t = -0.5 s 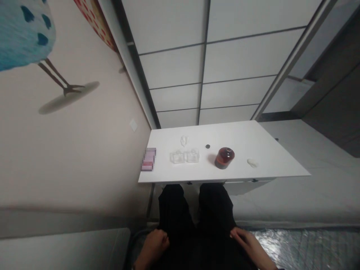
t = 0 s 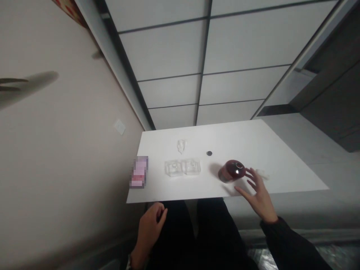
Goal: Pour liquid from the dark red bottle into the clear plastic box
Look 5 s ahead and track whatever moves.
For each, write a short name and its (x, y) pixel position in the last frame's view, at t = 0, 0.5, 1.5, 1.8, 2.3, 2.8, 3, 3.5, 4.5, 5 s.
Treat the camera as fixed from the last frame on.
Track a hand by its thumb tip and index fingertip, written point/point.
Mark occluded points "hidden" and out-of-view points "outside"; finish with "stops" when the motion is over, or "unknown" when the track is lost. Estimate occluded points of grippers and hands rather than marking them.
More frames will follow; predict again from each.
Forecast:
dark red bottle: (232, 171) (219, 166) (214, 159) (213, 162) (215, 166) (216, 167) (219, 167) (223, 183) (219, 188) (213, 186)
clear plastic box: (173, 167) (173, 167) (173, 167) (173, 167) (176, 167) (173, 183) (183, 186) (192, 186) stops
left hand: (164, 209)/(163, 214) (169, 176)/(167, 173) (172, 176)/(170, 174) (171, 177)/(170, 174) (176, 177)/(166, 162) (175, 190)/(167, 175) (186, 197)/(178, 178) (195, 196)/(187, 177) (195, 199)/(187, 177) (193, 196)/(187, 177)
right hand: (236, 185)/(248, 167) (221, 174)/(224, 160) (220, 156)/(220, 153) (218, 160)/(219, 157) (216, 153)/(215, 153) (210, 178)/(221, 157) (208, 173)/(219, 156) (214, 190)/(220, 170) (212, 194)/(211, 177) (212, 191)/(206, 175)

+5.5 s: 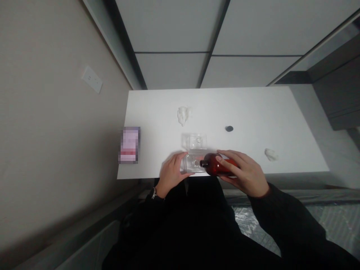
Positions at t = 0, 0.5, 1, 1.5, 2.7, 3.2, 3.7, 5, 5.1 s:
dark red bottle: (218, 164) (219, 164) (220, 164) (224, 164) stops
right hand: (220, 169)/(214, 157) (223, 167)/(214, 157) (223, 167)/(215, 158) (227, 166)/(217, 156) (229, 166)/(217, 155) (230, 166)/(217, 156) stops

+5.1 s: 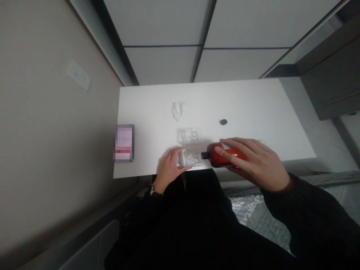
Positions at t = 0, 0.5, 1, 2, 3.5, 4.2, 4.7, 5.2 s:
dark red bottle: (224, 155) (226, 155) (222, 155) (286, 183) (233, 146) stops
clear plastic box: (191, 157) (191, 157) (191, 157) (171, 138) (195, 147) stops
left hand: (190, 167)/(183, 148) (190, 167)/(184, 148) (191, 167)/(184, 148) (173, 147)/(166, 128) (200, 157)/(199, 132) stops
right hand: (229, 156)/(216, 149) (231, 155)/(217, 148) (226, 158)/(214, 147) (273, 190)/(304, 173) (232, 151)/(227, 138) (233, 150)/(225, 137) stops

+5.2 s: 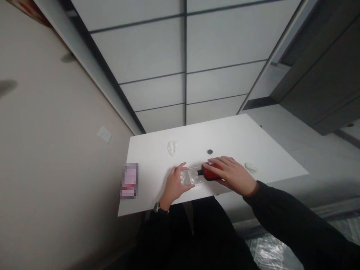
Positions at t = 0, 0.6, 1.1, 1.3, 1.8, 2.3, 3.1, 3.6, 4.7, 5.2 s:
dark red bottle: (213, 171) (213, 171) (213, 171) (213, 171) (214, 170) (213, 170) (213, 170) (213, 170) (208, 171) (209, 164)
left hand: (193, 187)/(187, 164) (193, 187)/(187, 164) (194, 186)/(187, 164) (194, 186)/(187, 164) (193, 186)/(187, 164) (193, 186)/(187, 164) (194, 186)/(188, 164) (162, 179)/(161, 174) (164, 182)/(166, 183) (164, 181)/(167, 182)
right hand: (218, 176)/(204, 166) (218, 176)/(204, 166) (217, 176)/(203, 166) (218, 175)/(203, 166) (218, 174)/(204, 166) (219, 173)/(204, 165) (218, 171)/(204, 165) (216, 170)/(204, 166) (210, 169)/(200, 168) (200, 167)/(200, 169)

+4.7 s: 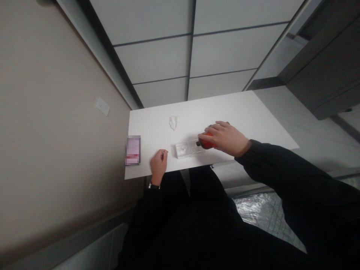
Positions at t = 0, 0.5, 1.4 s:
dark red bottle: (209, 140) (210, 133) (204, 129)
right hand: (210, 138)/(201, 137) (202, 136)/(201, 138) (196, 135)/(197, 138)

